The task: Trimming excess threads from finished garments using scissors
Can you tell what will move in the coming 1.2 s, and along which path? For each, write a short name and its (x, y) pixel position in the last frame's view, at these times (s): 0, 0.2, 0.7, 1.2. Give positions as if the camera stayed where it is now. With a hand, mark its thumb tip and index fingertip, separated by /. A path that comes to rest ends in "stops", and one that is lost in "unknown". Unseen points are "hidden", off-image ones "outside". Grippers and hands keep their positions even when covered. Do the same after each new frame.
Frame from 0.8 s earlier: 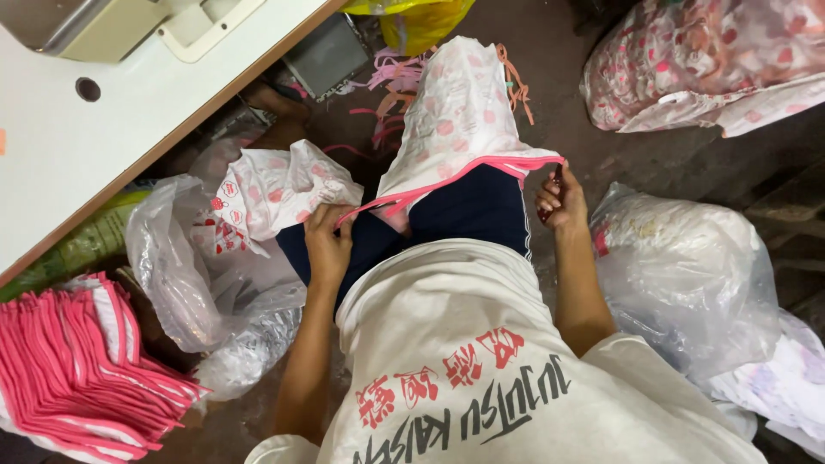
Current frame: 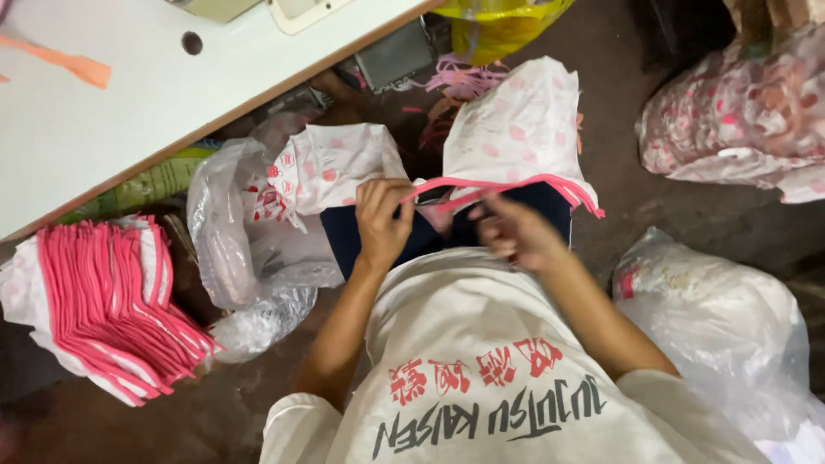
white pink-dotted garment with bright pink trim: (516, 135) (525, 135) (536, 135) (536, 135)
white pink-dotted garment with red print: (333, 170) (339, 169) (379, 191) (375, 245)
small thread scissors: (490, 219) (442, 199) (422, 160) (354, 225)
left hand: (412, 191)/(414, 199) (418, 197)/(418, 207) (503, 258)/(524, 260) (545, 290)/(555, 292)
right hand: (499, 184)/(484, 210) (444, 171)/(442, 203) (401, 179)/(412, 180) (355, 242)/(362, 236)

